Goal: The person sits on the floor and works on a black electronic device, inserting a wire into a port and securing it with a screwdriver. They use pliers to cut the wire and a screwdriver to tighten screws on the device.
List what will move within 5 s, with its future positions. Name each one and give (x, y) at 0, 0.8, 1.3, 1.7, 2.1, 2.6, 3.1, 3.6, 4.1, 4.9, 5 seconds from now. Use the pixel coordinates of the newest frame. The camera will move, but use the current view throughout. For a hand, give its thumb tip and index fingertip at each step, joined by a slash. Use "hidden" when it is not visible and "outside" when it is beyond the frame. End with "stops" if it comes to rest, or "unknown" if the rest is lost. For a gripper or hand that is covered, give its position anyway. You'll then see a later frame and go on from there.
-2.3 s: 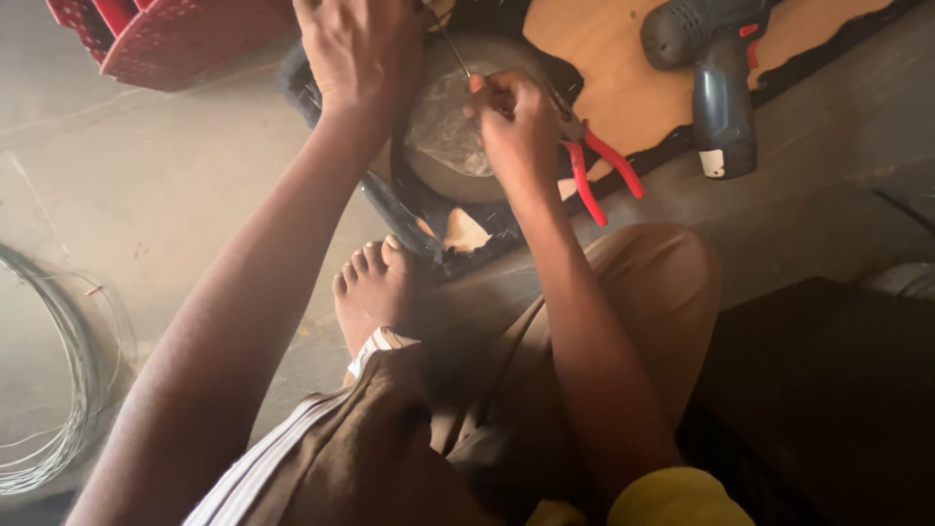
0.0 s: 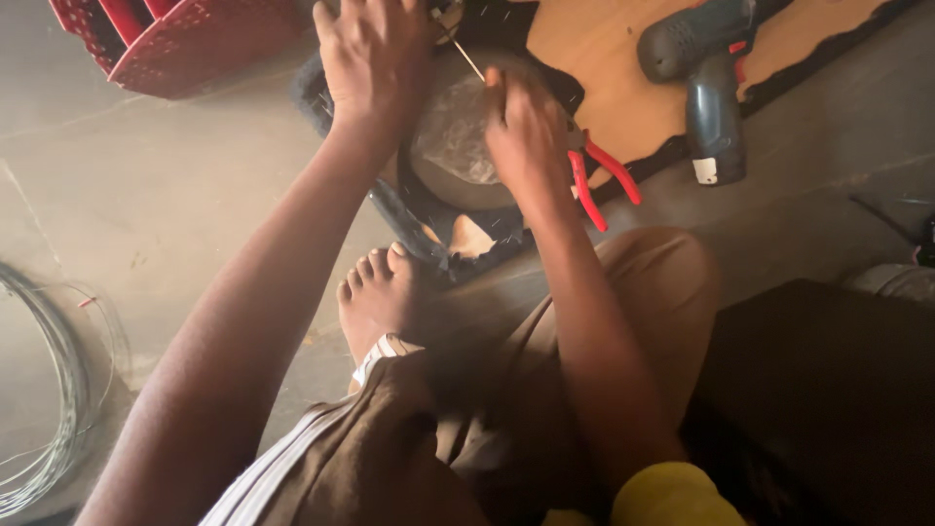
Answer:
orange-handled screwdriver: (485, 80) (491, 80) (495, 90) (508, 108) (514, 109) (506, 102) (504, 102) stops
left hand: (405, 22)/outside (413, 26)/(414, 6) (428, 40)/outside (438, 51)/outside (429, 16)/(424, 1) (433, 21)/(420, 4) (428, 20)/(418, 7) (430, 16)/(415, 5) (440, 14)/(414, 9) (432, 9)/outside (439, 11)/outside
right hand: (482, 73)/(496, 72) (491, 80)/(506, 82) (495, 94)/(514, 95) (492, 116)/(531, 108) (516, 123)/(523, 122) (502, 110)/(525, 109) (503, 105)/(509, 117) (504, 93)/(517, 96) (496, 101)/(521, 101) (492, 110)/(504, 106) (491, 111)/(504, 111)

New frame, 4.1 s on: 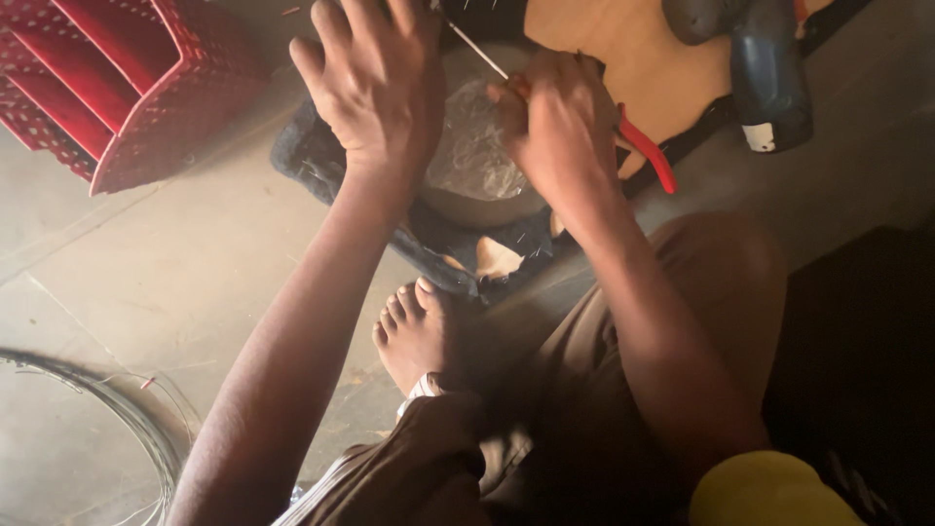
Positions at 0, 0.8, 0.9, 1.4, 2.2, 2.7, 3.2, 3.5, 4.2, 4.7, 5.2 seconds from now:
orange-handled screwdriver: (510, 80) (503, 81) (502, 81) (505, 90) (503, 95) (504, 94) (492, 96) (475, 90) (478, 133) (463, 130) hidden
left hand: (417, 0)/(386, 5) outside outside outside outside outside (419, 53)/outside (234, 75)/outside (422, 337)/(407, 339) (407, 338)/(401, 347) (493, 256)/(483, 244)
right hand: (499, 85)/(528, 81) (496, 98)/(509, 89) (495, 99)/(510, 93) (496, 108)/(511, 104) (491, 107)/(507, 111) (480, 104)/(517, 97) (469, 111)/(507, 93) (461, 98)/(488, 91) (473, 137)/(482, 129) (462, 140)/(483, 127) (442, 161)/(454, 164)

